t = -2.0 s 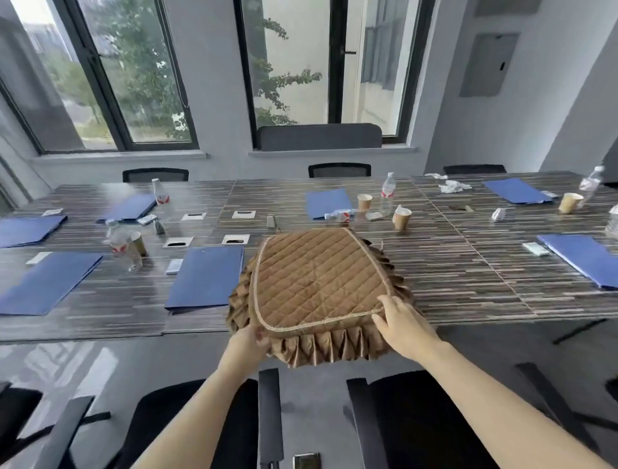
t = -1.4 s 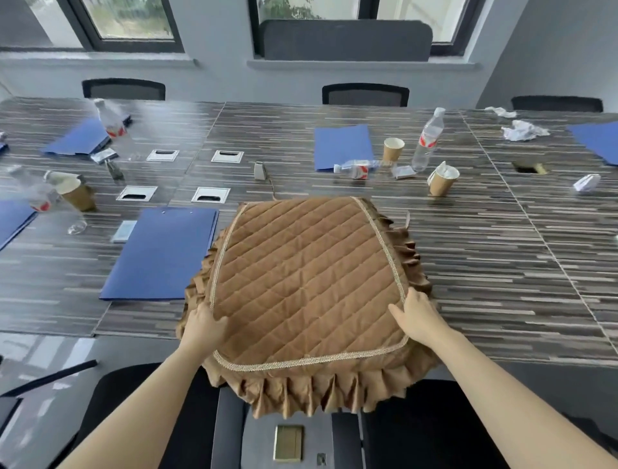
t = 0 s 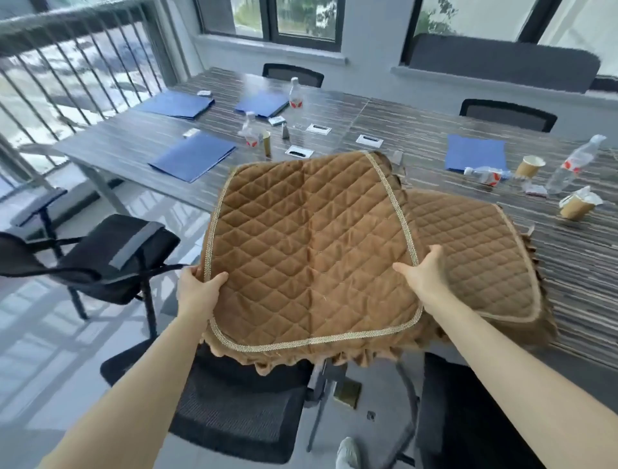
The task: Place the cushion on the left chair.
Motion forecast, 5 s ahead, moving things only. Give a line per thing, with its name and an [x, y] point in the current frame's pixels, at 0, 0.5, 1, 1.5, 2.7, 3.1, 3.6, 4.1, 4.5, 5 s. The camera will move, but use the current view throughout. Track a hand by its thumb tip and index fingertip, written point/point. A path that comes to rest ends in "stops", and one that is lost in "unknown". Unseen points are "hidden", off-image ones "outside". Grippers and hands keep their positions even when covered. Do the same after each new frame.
brown quilted ruffled cushion: [311, 253] [50, 378] outside outside outside outside outside [6, 125] [58, 157] [82, 218]
left hand: [225, 270]/[203, 269] outside outside outside outside outside outside outside [12, 155]/[15, 145] [45, 220]/[45, 211]
right hand: [393, 264]/[429, 247] [171, 336]/[207, 303] [30, 319]/[62, 287] outside outside outside [32, 151]/[44, 145] [48, 176]/[74, 166] [81, 185]/[102, 180] [102, 234]/[112, 228]

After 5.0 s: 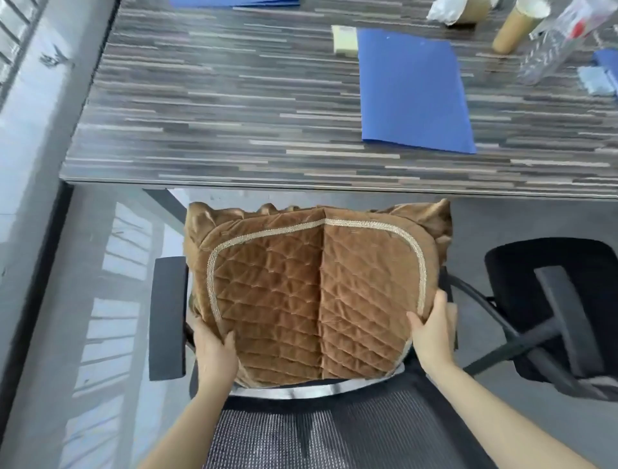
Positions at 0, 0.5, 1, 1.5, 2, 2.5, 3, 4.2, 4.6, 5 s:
brown quilted ruffled cushion: [319, 298] [295, 292] [295, 292] [298, 293] [296, 297] [296, 299] [299, 305] [287, 254] stops
left hand: [229, 333]/[201, 316] [221, 315]/[205, 306] [237, 312]/[223, 312] [235, 316]/[218, 311] [273, 298]/[263, 273] [275, 298]/[259, 279] [265, 259]/[248, 241] outside outside outside
right hand: [413, 313]/[427, 296] [371, 261]/[376, 237] [371, 295]/[385, 289] [362, 310]/[384, 303] [347, 304]/[357, 279] [342, 298]/[352, 280] [319, 255]/[329, 234] outside outside outside

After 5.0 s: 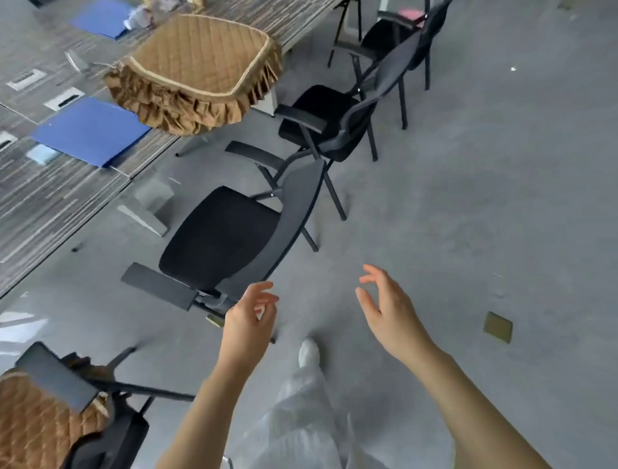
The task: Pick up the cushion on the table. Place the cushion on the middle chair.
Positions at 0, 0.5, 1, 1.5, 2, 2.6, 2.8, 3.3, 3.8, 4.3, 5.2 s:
brown quilted ruffled cushion: [198, 63] [198, 63] [198, 63] [198, 63] [210, 61] [211, 62] [211, 59] [231, 74] [246, 104] [226, 123] [178, 168]
left hand: [267, 304]/[274, 287] [286, 149]/[288, 142] [314, 96]/[310, 94] [264, 54]/[259, 57] [206, 79]/[200, 95] [199, 72]/[194, 85] [196, 68]/[189, 74] [224, 81]/[211, 87] [268, 144]/[262, 160] [197, 130]/[156, 131] [138, 120]/[141, 125]
right hand: [360, 291]/[365, 268] [365, 125]/[362, 116] [361, 52]/[353, 55] [305, 6]/[298, 11] [262, 17]/[268, 26] [255, 22]/[259, 22] [258, 16]/[257, 10] [284, 16]/[277, 5] [292, 10]/outside [213, 49]/[194, 29] [187, 54]/[172, 47]

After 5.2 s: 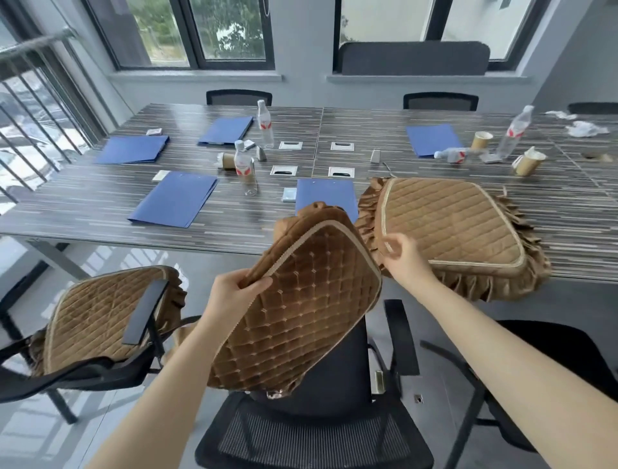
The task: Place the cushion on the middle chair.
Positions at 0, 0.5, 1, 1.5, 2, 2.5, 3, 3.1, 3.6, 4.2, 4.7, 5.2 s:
brown quilted ruffled cushion: [295, 305] [314, 280] [326, 285] [310, 320] [312, 336] [306, 330] [306, 337] [305, 335] [305, 334] [305, 339] stops
left hand: [271, 278]/[270, 283] [236, 266]/[241, 268] [256, 308]/[233, 292] [253, 344]/[238, 339] [267, 347]/[253, 342] [258, 344]/[241, 344] [258, 347]/[248, 341] [257, 344]/[248, 335] [269, 358]/[260, 336] [289, 364]/[268, 344] [287, 318]/[276, 302] [289, 317]/[275, 300]
right hand: [385, 254]/[381, 239] [387, 296]/[396, 282] [406, 293]/[411, 274] [380, 327]/[383, 316] [366, 330]/[371, 324] [359, 317]/[370, 301] [350, 347]/[367, 346] [348, 350]/[365, 342] [359, 364]/[364, 344] [343, 367]/[357, 345] [331, 318]/[340, 301] [330, 315]/[338, 300]

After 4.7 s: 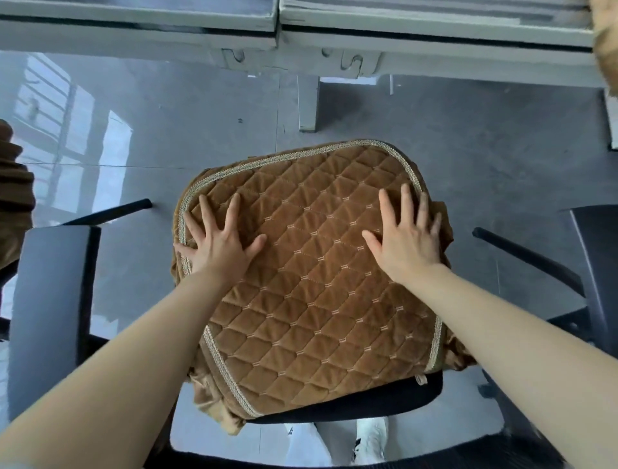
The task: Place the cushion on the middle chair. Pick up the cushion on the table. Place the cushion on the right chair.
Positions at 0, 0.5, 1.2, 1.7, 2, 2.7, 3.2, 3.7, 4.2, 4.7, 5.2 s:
brown quilted ruffled cushion: [607, 39] [607, 39] [607, 39] [607, 39] [607, 39] outside outside hidden hidden hidden hidden
left hand: [265, 233]/[236, 195] [269, 230]/[232, 192] [488, 467]/[465, 417] unknown
right hand: [366, 232]/[388, 191] [365, 224]/[383, 187] outside unknown

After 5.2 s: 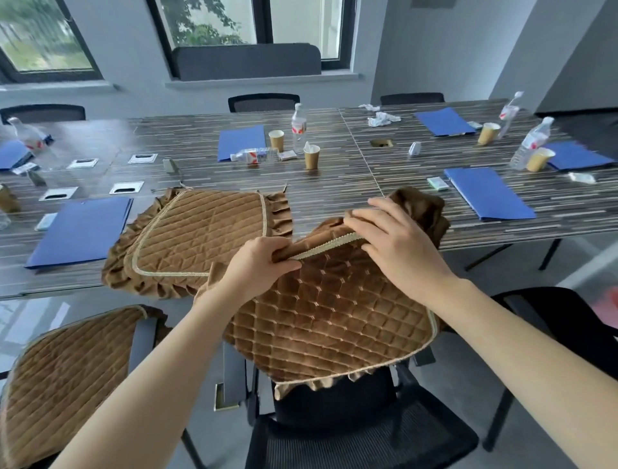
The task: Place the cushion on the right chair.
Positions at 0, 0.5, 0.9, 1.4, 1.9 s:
brown quilted ruffled cushion: [328, 305] [316, 255] [331, 252] [339, 276] [332, 336]
left hand: [298, 263]/[288, 263] [245, 246]/[242, 239] [252, 242]/[243, 233] [262, 302]/[256, 296] [263, 364]/[258, 359]
right hand: [370, 246]/[354, 219] [403, 306]/[408, 298] [410, 284]/[420, 267] [420, 269]/[422, 252] [402, 321]/[402, 307]

